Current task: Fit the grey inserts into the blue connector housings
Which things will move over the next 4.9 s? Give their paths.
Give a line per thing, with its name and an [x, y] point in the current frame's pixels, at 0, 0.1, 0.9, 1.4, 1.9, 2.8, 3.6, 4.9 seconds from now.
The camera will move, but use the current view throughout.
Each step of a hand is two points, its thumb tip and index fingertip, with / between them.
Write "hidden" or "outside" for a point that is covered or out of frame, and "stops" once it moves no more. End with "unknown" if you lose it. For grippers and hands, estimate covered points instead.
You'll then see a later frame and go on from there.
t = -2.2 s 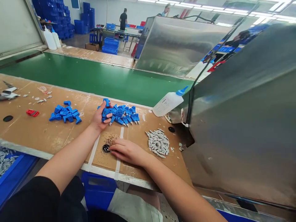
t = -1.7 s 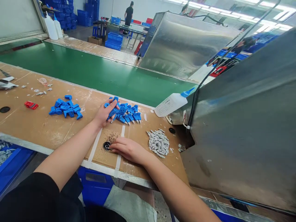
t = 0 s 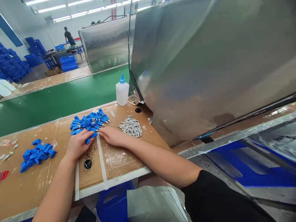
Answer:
blue connector housing: [93, 135] [94, 135] [95, 133] [106, 113] stops
blue connector housing: hidden hidden hidden hidden hidden hidden [76, 134] [81, 147]
handful of blue housings: [88, 140] [89, 140] [91, 138] [70, 135] [69, 136] [73, 139] [80, 139] [75, 136]
small grey insert: [98, 133] [99, 133] [100, 131] [111, 116] stops
small grey insert: hidden hidden hidden hidden [112, 127] [90, 166] [92, 153] [88, 146]
left hand: [93, 137]/[94, 133] [94, 137]/[95, 133] [96, 136]/[96, 133] [73, 129]/[73, 124] [64, 127]/[69, 129] [69, 126]/[73, 128] [82, 131]/[83, 134] [70, 124]/[76, 128]
right hand: [99, 134]/[101, 137] [100, 134]/[102, 137] [100, 133]/[102, 136] [113, 114]/[117, 116] [111, 128]/[112, 129] [91, 170]/[87, 169] [89, 154]/[94, 155] [88, 149]/[92, 150]

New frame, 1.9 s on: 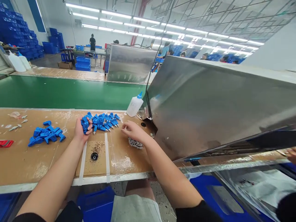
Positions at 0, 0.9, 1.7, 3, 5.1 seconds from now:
blue connector housing: hidden hidden [91, 125] [92, 138] [124, 117]
handful of blue housings: [86, 125] [90, 128] [95, 130] [92, 126] hidden
small grey insert: [122, 129] [98, 157] [102, 146] [97, 140] [126, 121]
left hand: [84, 115]/[87, 119] [92, 116]/[91, 119] [98, 124]/[98, 127] [92, 115]/[94, 120] unknown
right hand: [122, 130]/[122, 130] [101, 159]/[96, 158] [102, 145]/[104, 148] [99, 141]/[101, 144] [130, 132]/[132, 132]

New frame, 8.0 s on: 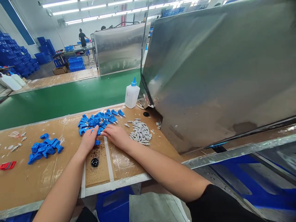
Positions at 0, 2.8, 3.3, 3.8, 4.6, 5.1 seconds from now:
handful of blue housings: [97, 142] hidden hidden hidden [86, 131] [87, 132]
small grey insert: hidden hidden hidden [103, 128] [98, 162] [95, 166]

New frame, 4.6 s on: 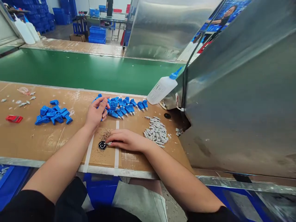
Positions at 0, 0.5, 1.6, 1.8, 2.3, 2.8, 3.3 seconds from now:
blue connector housing: hidden hidden [109, 117] [110, 119] [99, 126] [102, 125] [101, 123]
blue connector housing: hidden hidden hidden hidden [98, 114] [106, 115] [98, 111]
handful of blue housings: [103, 109] [103, 110] [103, 126] [104, 127] hidden hidden hidden
small grey insert: [107, 144] [104, 147] [117, 117] [115, 119] [106, 127] [108, 126] [107, 124]
left hand: [107, 99]/[109, 98] [106, 98]/[106, 100] [114, 108]/[118, 112] [116, 108]/[119, 114] [88, 92]/[101, 101] [100, 99]/[106, 106] [91, 96]/[93, 101]
right hand: [111, 145]/[105, 145] [107, 148]/[102, 148] [120, 119]/[118, 120] [117, 121]/[117, 122] [107, 129]/[110, 128] [110, 127]/[111, 128] [108, 126]/[109, 125]

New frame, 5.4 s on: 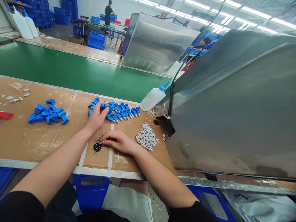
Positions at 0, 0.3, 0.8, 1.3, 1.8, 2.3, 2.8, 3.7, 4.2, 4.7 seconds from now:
blue connector housing: [104, 107] [107, 109] [108, 110] [108, 111] [112, 116] [112, 118] [108, 114] [109, 114] stops
small grey insert: [101, 143] [101, 146] [100, 144] [98, 149] [123, 118] [121, 118] [101, 145] [108, 134] [101, 145] [101, 143]
left hand: [111, 107]/[109, 107] [113, 110]/[113, 106] [113, 111]/[113, 106] [114, 112]/[113, 107] [113, 118]/[115, 113] [113, 119]/[115, 115] [112, 115]/[111, 111] [113, 116]/[112, 112] stops
right hand: [104, 143]/[102, 143] [102, 146]/[102, 146] [103, 145]/[100, 144] [101, 151]/[99, 152] [125, 115]/[123, 120] [124, 116]/[122, 119] [106, 147]/[103, 147] [110, 133]/[109, 135] [105, 146]/[101, 145] [105, 143]/[101, 142]

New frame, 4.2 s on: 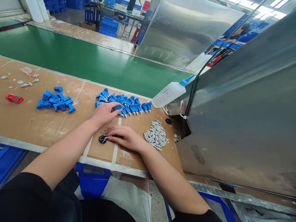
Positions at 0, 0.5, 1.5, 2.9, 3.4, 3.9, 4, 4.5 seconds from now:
blue connector housing: [118, 107] [118, 108] [121, 109] [106, 120] [107, 121] [110, 115] [120, 111] [120, 112]
small grey insert: [106, 138] [106, 135] [133, 111] [113, 121] [113, 123] [116, 118] [124, 114] [124, 116]
left hand: [121, 110]/[121, 106] [121, 110]/[121, 106] [124, 111]/[124, 106] [112, 93]/[124, 96] [119, 103]/[127, 105] [97, 91]/[107, 95] [95, 92]/[104, 96] [99, 94]/[109, 100]
right hand: [110, 139]/[105, 138] [110, 136]/[106, 135] [138, 108]/[135, 120] [113, 122]/[113, 125] [114, 124]/[113, 125] [117, 119]/[116, 124] [124, 116]/[122, 122] [125, 117]/[123, 120]

